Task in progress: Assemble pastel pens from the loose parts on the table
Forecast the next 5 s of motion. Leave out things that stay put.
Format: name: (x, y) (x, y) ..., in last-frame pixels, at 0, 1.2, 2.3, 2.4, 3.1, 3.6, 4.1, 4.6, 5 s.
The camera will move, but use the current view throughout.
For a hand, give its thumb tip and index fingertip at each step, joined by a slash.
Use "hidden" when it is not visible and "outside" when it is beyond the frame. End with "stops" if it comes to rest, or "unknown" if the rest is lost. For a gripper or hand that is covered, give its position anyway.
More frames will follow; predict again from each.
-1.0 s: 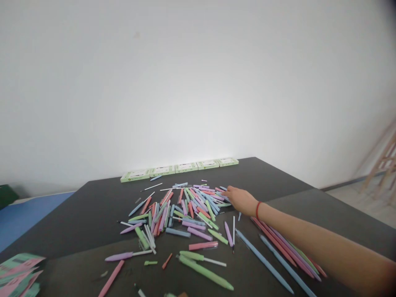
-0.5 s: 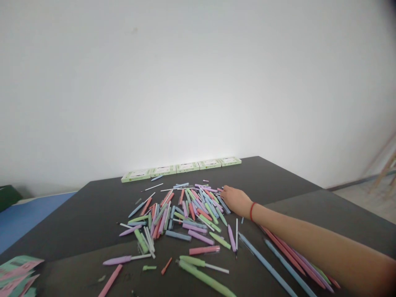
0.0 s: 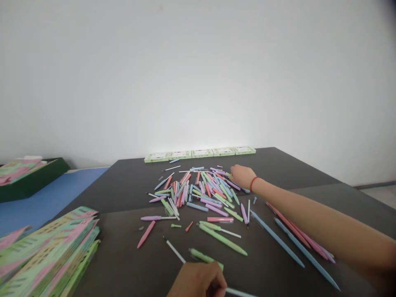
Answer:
green pen barrel with clicker: (206, 259) (206, 259) (206, 259) (206, 259) (207, 247) (213, 244) (212, 242) (206, 240) (209, 244)
green pen tip section: hidden (235, 247) (236, 226) (236, 227) (232, 242) (238, 243) (238, 236) (223, 266) (236, 244)
white ink refill: (240, 293) (240, 293) (240, 293) (240, 293) (240, 293) (240, 293) (240, 293) (218, 273) (246, 283)
right hand: (228, 180)/(230, 177) (242, 251)/(239, 254) (243, 229)/(240, 229) (243, 230)/(241, 230) (239, 247)/(235, 249) (243, 248)/(235, 250) (246, 247)/(239, 244) (233, 266)/(230, 267) (228, 252)/(236, 260)

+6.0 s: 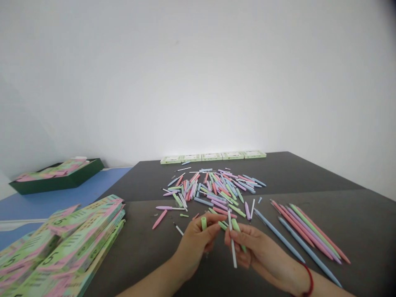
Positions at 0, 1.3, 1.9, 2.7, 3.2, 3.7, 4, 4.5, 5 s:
green pen barrel with clicker: (204, 224) (202, 230) (199, 228) (178, 206) (180, 210) (185, 211) (188, 214) (205, 225) (210, 230)
green pen tip section: (238, 233) (225, 223) (224, 223) (200, 199) (203, 204) (208, 209) (210, 217) (229, 184) (224, 197)
white ink refill: (232, 239) (253, 220) (247, 215) (227, 189) (221, 199) (226, 210) (223, 209) (220, 208) (213, 219)
left hand: (221, 225)/(225, 219) (218, 228)/(220, 245) (215, 227)/(215, 244) (191, 203)/(192, 216) (196, 207)/(194, 219) (204, 211)/(209, 205) (211, 216)/(215, 214) (215, 229)/(217, 221) (220, 234)/(226, 225)
right hand: (230, 230)/(228, 243) (266, 222)/(263, 230) (263, 214)/(259, 221) (237, 190)/(235, 197) (229, 199)/(227, 205) (224, 208)/(214, 202) (218, 227)/(219, 241) (222, 194)/(218, 197) (214, 210)/(210, 212)

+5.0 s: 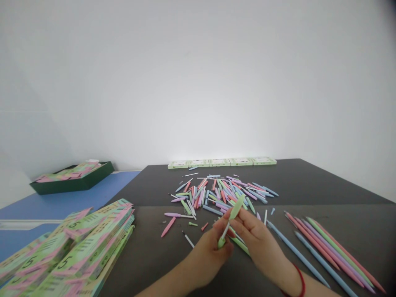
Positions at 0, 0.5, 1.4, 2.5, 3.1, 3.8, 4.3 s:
green pen barrel with clicker: (222, 242) (221, 228) (217, 225) (216, 239) hidden hidden hidden
green pen tip section: (237, 207) (230, 214) (228, 217) (228, 241) (221, 237) (221, 239) (222, 241)
left hand: (233, 246)/(239, 237) (226, 227)/(232, 229) (221, 226)/(219, 239) (219, 243)/(214, 241) (218, 240)/(214, 239) stops
right hand: (228, 221)/(223, 223) (224, 225)/(218, 227) (229, 222)/(227, 217) (226, 234)/(232, 250) (226, 239)/(229, 244) (224, 242)/(228, 247) (226, 245)/(230, 250)

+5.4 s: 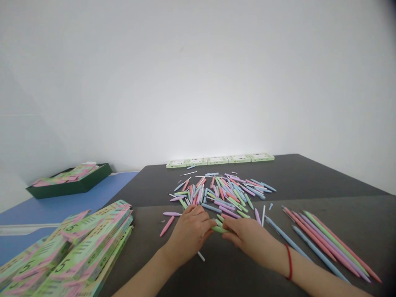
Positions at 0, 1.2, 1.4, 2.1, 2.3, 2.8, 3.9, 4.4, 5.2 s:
green pen barrel with clicker: (214, 228) (216, 230) (216, 230) (217, 230) (217, 233) (202, 207) stops
green pen tip section: (222, 231) (227, 235) (223, 235) (225, 236) (234, 245) (217, 219) (224, 227) (219, 224) (228, 231)
left hand: (217, 230)/(216, 228) (217, 229)/(219, 228) (217, 229)/(219, 228) (217, 229)/(219, 229) (216, 230)/(220, 230) (207, 208)/(211, 204) (210, 213)/(213, 210) stops
right hand: (224, 235)/(228, 239) (224, 241)/(228, 242) (222, 235)/(227, 247) (223, 242)/(229, 241) (221, 237)/(227, 248) (221, 226)/(222, 232) (221, 234)/(225, 236) (220, 232)/(228, 234) (221, 228)/(223, 239)

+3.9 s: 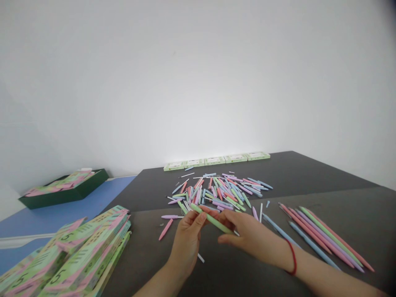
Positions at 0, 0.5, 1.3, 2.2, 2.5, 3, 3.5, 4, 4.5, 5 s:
green pen barrel with clicker: (199, 210) (199, 211) (201, 211) (199, 211) (194, 210) (196, 206) (199, 207) (203, 207) (232, 206) (249, 204)
green pen tip section: (222, 227) (217, 224) (225, 231) (227, 230) (214, 225) (216, 222) (226, 237) (226, 238) (239, 236) (244, 235)
left hand: (208, 214)/(210, 211) (206, 213)/(209, 211) (208, 212)/(210, 211) (206, 213)/(209, 211) (204, 213)/(207, 212) (213, 220)/(217, 217) (213, 221)/(218, 221) (216, 221)/(222, 224) (219, 226)/(223, 232) (213, 229)/(222, 235)
right hand: (219, 235)/(224, 236) (218, 232)/(227, 234) (219, 229)/(222, 239) (219, 226)/(221, 239) (219, 231)/(224, 246) (217, 229)/(219, 239) (220, 226)/(216, 244) (218, 223)/(219, 242) (230, 202)/(224, 207) (246, 184)/(257, 210)

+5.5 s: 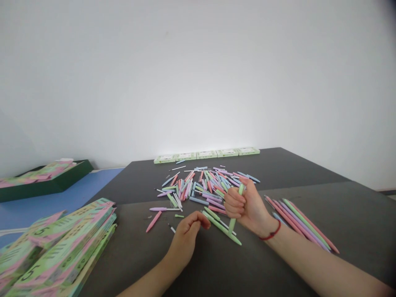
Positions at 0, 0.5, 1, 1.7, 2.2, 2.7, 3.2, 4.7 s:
green pen barrel with clicker: (239, 196) (213, 223) (209, 222) (215, 210) (265, 210) (238, 210) (241, 220) (270, 228)
green pen tip section: (232, 224) (230, 257) (233, 261) (251, 246) (270, 235) (226, 227) (228, 234) (291, 253)
complete green pen: (222, 229) (222, 229) (222, 229) (222, 229) (222, 229) (222, 229) (222, 229) (214, 228)
left hand: (201, 223)/(209, 228) (204, 213)/(212, 214) (202, 213)/(202, 217) (197, 206)/(201, 209) (200, 215)/(206, 219) (221, 241)/(222, 249) (226, 244)/(226, 249) (208, 224)/(206, 226)
right hand: (237, 177)/(245, 202) (203, 231)/(210, 237) (202, 229)/(206, 231) (212, 214)/(213, 220) (257, 211)/(254, 218) (233, 206)/(229, 217) (242, 205)/(240, 218) (225, 240)/(229, 249)

